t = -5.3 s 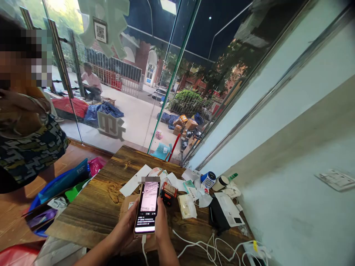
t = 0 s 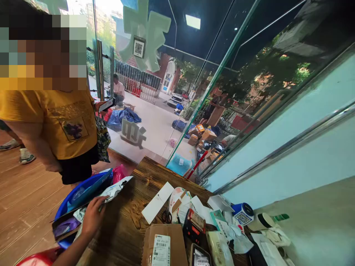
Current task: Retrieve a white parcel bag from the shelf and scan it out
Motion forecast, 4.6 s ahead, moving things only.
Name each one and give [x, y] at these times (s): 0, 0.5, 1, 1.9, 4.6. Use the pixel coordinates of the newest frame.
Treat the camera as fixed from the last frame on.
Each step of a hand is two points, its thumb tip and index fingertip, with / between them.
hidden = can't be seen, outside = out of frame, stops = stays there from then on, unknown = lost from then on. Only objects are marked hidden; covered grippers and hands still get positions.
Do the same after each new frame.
crumpled pale gray mailer: [114, 191] [100, 181] [106, 178] [107, 193] [107, 193]
left hand: [107, 200]/[110, 196] [101, 199]/[107, 195] [113, 190]/[112, 190] [183, 241]/[180, 250] [194, 258]/[199, 254]

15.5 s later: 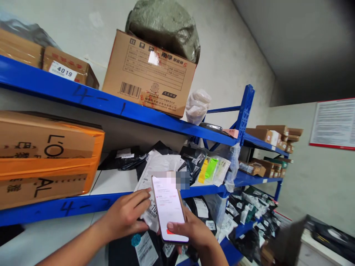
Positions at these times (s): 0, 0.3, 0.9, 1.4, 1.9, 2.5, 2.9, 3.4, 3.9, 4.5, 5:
smartphone: [169, 208] [177, 213] [194, 240] outside hidden hidden hidden hidden hidden hidden hidden
white parcel bag labeled 7003: [154, 185] [154, 192] [165, 220] outside hidden hidden hidden hidden hidden hidden hidden
black parcel bag with white label: [123, 158] [118, 161] [135, 166] [129, 170] hidden hidden hidden hidden hidden hidden hidden
left hand: [147, 212]/[151, 203] [135, 167]/[137, 153] [136, 178]/[131, 163] outside unknown
right hand: [169, 229]/[158, 212] [178, 221]/[167, 214] [206, 248]/[183, 232] unknown

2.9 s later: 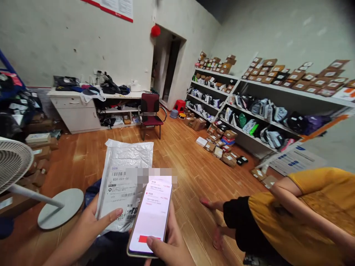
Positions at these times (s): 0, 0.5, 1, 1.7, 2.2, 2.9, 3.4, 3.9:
smartphone: [151, 217] [128, 209] [126, 205] [196, 244] outside outside hidden hidden
white parcel bag labeled 7003: [123, 186] [136, 165] [141, 162] [183, 186] [269, 236] hidden hidden hidden
left hand: [121, 205]/[117, 189] [125, 178]/[133, 184] [131, 178]/[133, 187] [182, 207]/[179, 206] [263, 258]/[259, 256] unknown
right hand: [148, 242]/[159, 195] [126, 236]/[143, 190] [134, 200]/[140, 187] unknown

